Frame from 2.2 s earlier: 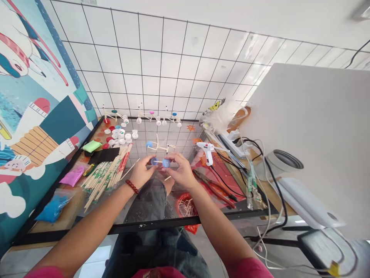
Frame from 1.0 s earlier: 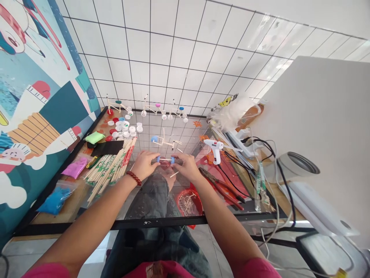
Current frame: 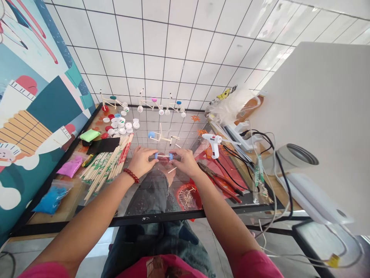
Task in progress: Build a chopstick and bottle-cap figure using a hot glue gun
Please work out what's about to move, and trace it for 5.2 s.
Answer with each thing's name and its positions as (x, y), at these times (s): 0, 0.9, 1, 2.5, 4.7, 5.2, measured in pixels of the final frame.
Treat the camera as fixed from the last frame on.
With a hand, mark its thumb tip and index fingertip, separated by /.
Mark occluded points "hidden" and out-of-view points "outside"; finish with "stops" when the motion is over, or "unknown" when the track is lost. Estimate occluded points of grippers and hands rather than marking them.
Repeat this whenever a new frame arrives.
stick axle with two blue bottle-cap wheels: (164, 156) (164, 156) (164, 156) (170, 152) (171, 155) (168, 158)
left hand: (157, 160)/(159, 152) (159, 162)/(157, 147) (158, 161)/(158, 152) (152, 145)/(151, 144) (169, 165)/(170, 157) (169, 168)/(170, 164)
right hand: (171, 161)/(168, 154) (171, 163)/(171, 145) (170, 163)/(169, 147) (177, 152)/(171, 153) unknown

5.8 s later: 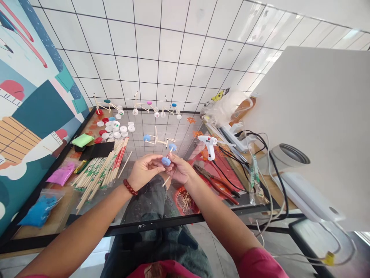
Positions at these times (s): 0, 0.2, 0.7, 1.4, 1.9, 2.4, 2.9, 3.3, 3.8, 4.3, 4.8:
stick axle with two blue bottle-cap wheels: (169, 154) (166, 157) (166, 157) (165, 154) (162, 162) stops
left hand: (165, 169)/(164, 157) (164, 168)/(164, 162) (164, 167)/(164, 162) (162, 164)/(161, 153) (158, 162)/(160, 155) (164, 166)/(162, 156) (155, 158)/(154, 153) (155, 168)/(154, 153) (154, 168)/(155, 157) (155, 168)/(155, 158) (155, 169)/(154, 154)
right hand: (167, 154)/(169, 158) (163, 157)/(165, 160) (163, 156)/(166, 159) (165, 155)/(163, 152) (165, 162)/(158, 161) (165, 161)/(162, 160) (168, 166)/(169, 147) (167, 168)/(166, 154) stops

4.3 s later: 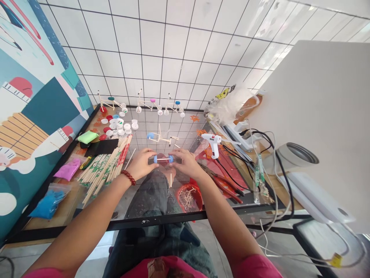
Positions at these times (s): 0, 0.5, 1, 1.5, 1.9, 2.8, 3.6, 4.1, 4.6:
medium-length cut chopstick: (131, 159) (131, 159) (131, 159) (131, 159) (133, 162) (142, 143) (142, 148) (143, 149) (134, 148)
left hand: (158, 165)/(158, 155) (158, 166)/(157, 152) (158, 164)/(158, 154) (136, 147)/(135, 144) (132, 163)/(129, 167) (148, 139)/(148, 143) (145, 142)/(146, 155) (143, 146)/(145, 158) (136, 142)/(142, 147)
right hand: (171, 164)/(168, 155) (170, 167)/(169, 154) (171, 164)/(170, 155) (182, 148)/(180, 148) (193, 145)/(190, 146) (173, 183)/(165, 184) (148, 177)/(155, 176) (157, 166)/(155, 164) (146, 184)/(149, 185)

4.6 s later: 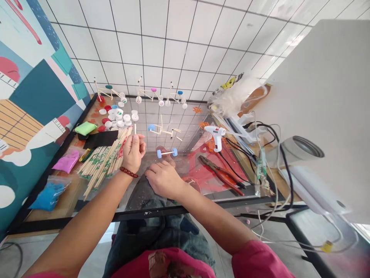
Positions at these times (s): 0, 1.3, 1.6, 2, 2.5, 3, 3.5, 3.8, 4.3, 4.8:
medium-length cut chopstick: (135, 139) (135, 134) (138, 137) (143, 141) (160, 159) (160, 153) (148, 156) (137, 160) (140, 161) (140, 161)
red-handled pliers: (220, 172) (218, 170) (218, 170) (214, 169) (193, 162) (192, 166) (203, 156) (209, 158) (205, 158) (204, 160)
left hand: (137, 134)/(143, 139) (138, 134)/(141, 132) (142, 135)/(144, 137) (146, 138)/(149, 138) (165, 153)/(167, 158) (162, 149)/(164, 151) (154, 146)/(150, 157) (139, 147)/(132, 153) (114, 145)/(111, 148) (112, 137)/(110, 142)
right hand: (148, 176)/(150, 178) (219, 178)/(225, 179) (219, 178)/(221, 179) (214, 176)/(223, 181) (192, 184)/(187, 176) (192, 190)/(185, 177) (196, 167)/(198, 165) (203, 166)/(206, 167) (202, 168)/(203, 165) (202, 168)/(203, 165)

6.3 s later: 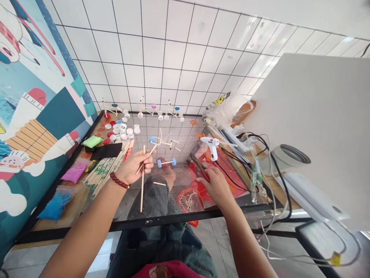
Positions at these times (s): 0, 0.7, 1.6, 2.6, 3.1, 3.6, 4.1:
medium-length cut chopstick: (148, 156) (154, 165) (168, 181) (171, 180) (172, 181) (181, 180) (187, 176)
long wooden chopstick: (143, 179) (153, 186) (162, 200) (163, 200) (162, 200) (170, 191) (184, 169)
left hand: (152, 155)/(153, 153) (160, 159)/(163, 160) (176, 171)/(179, 175) (179, 172)/(179, 181) (181, 174)/(181, 183) (179, 173)/(182, 176) (183, 176)/(192, 178)
right hand: (198, 177)/(201, 174) (200, 178)/(203, 178) (200, 179)/(201, 177) (184, 176)/(177, 167) (183, 177)/(176, 168) (193, 165)/(192, 170) unknown

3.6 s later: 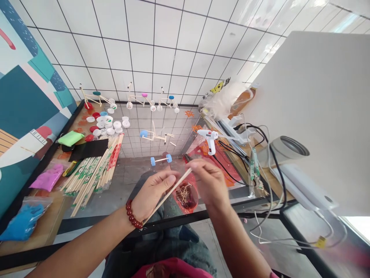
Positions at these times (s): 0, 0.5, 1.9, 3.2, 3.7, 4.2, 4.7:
medium-length cut chopstick: (179, 182) (187, 180) (169, 172) (175, 181) (173, 178) stops
long wooden chopstick: (166, 197) (183, 172) (168, 157) (178, 170) (176, 166) (176, 165) (172, 164)
red-handled pliers: (195, 165) (195, 165) (195, 165) (207, 179) (200, 190) (199, 196) (200, 194)
left hand: (176, 175)/(179, 177) (182, 183)/(193, 183) (176, 174)/(173, 170) (183, 185)/(182, 181) (180, 181)/(177, 178) (178, 178)/(176, 177) (176, 177)/(173, 176)

